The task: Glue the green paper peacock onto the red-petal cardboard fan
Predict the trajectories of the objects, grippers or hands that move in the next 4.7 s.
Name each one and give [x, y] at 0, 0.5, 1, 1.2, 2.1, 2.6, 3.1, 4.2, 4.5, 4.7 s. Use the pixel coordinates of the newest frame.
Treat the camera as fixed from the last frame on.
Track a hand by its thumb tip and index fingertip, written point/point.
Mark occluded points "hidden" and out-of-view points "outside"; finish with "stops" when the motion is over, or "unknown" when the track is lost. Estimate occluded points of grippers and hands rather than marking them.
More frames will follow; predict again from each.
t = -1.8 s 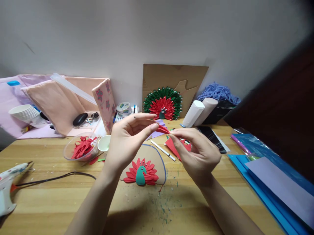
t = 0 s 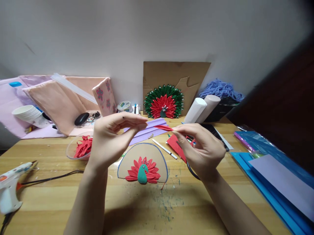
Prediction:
red folded paper petal: [164, 128] [161, 128] [159, 126] [159, 126] [157, 125] [157, 126] [155, 126] [166, 172] [167, 190] [165, 188]
left hand: [145, 125]/[146, 119] [167, 127]/[166, 132] [163, 124]/[162, 130] [163, 124]/[162, 130] [166, 127]/[162, 133] [161, 123]/[157, 128] [160, 125]/[153, 120] [172, 181]/[171, 178] [170, 195]/[166, 194] [166, 193]/[162, 185]
right hand: [176, 134]/[174, 133] [172, 135]/[171, 133] [168, 134]/[166, 131] [169, 134]/[166, 132] [169, 134]/[167, 135] [165, 135]/[163, 136] [163, 135]/[160, 136] [174, 181]/[172, 175] [169, 188]/[165, 176] [165, 186]/[164, 179]

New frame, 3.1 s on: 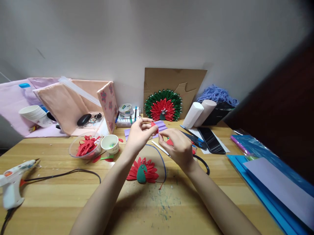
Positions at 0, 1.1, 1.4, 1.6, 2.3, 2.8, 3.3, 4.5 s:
red folded paper petal: [155, 127] [164, 170] [165, 187] [163, 186] [146, 178] [149, 178] stops
left hand: [159, 126]/[153, 122] [169, 178]/[169, 176] [167, 192]/[163, 192] [163, 190]/[161, 183] [144, 177]/[145, 173] [144, 178]/[147, 174] [145, 180]/[146, 177] [145, 183]/[148, 179]
right hand: [162, 136]/[159, 136] [172, 178]/[169, 174] [167, 185]/[163, 175] [163, 184]/[162, 178] [149, 180]/[149, 175] [150, 177]/[150, 174] [150, 181]/[149, 178] [152, 179]/[151, 180]

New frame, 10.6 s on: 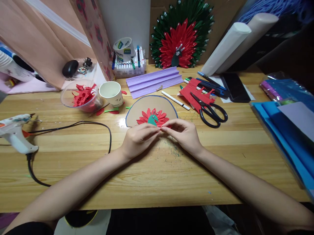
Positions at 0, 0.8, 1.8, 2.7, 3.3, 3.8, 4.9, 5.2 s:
left hand: [159, 136]/[162, 131] [157, 135]/[161, 131] [157, 130]/[159, 129] stops
right hand: [162, 130]/[163, 127] [162, 131]/[162, 128] [163, 130]/[162, 127] [164, 125]/[164, 121] [162, 129]/[164, 121] [163, 127]/[164, 123] [165, 127]/[165, 121] [166, 128]/[164, 127]

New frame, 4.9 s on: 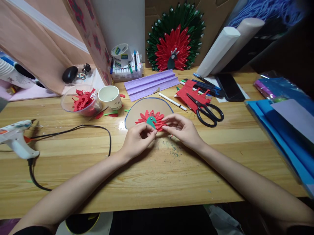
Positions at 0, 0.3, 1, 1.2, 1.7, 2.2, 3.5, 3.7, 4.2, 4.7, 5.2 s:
left hand: [156, 132]/[155, 135] [156, 132]/[155, 134] [156, 132]/[154, 135] [155, 132]/[154, 134] [156, 133]/[155, 135] [157, 135]/[156, 137] [164, 138]/[163, 143] [164, 138]/[162, 143] [163, 134]/[161, 138] [163, 136]/[160, 139] [165, 138]/[162, 140]
right hand: [163, 128]/[163, 122] [164, 129]/[162, 128] [168, 124]/[165, 126] [170, 123]/[168, 123] [167, 127]/[164, 128] [161, 130]/[162, 128] [166, 132]/[164, 132] [166, 128]/[162, 122] [163, 129]/[161, 125] [161, 132]/[161, 124] [163, 132]/[161, 126]

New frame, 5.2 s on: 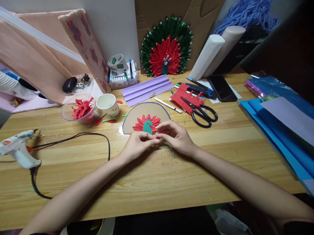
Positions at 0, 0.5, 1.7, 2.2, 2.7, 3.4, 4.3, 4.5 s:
red folded paper petal: [158, 137] [159, 139] [157, 132] [159, 134] [159, 132] stops
left hand: [161, 141]/[159, 143] [159, 140]/[161, 147] [158, 137]/[159, 138] [160, 133]/[165, 145] [162, 134]/[161, 142] [161, 134]/[159, 142] stops
right hand: [158, 136]/[157, 130] [160, 135]/[158, 130] [160, 131]/[158, 126] [161, 131]/[161, 126] [160, 130]/[160, 125] [159, 129]/[159, 125] [160, 131]/[160, 128] [162, 128]/[161, 125]

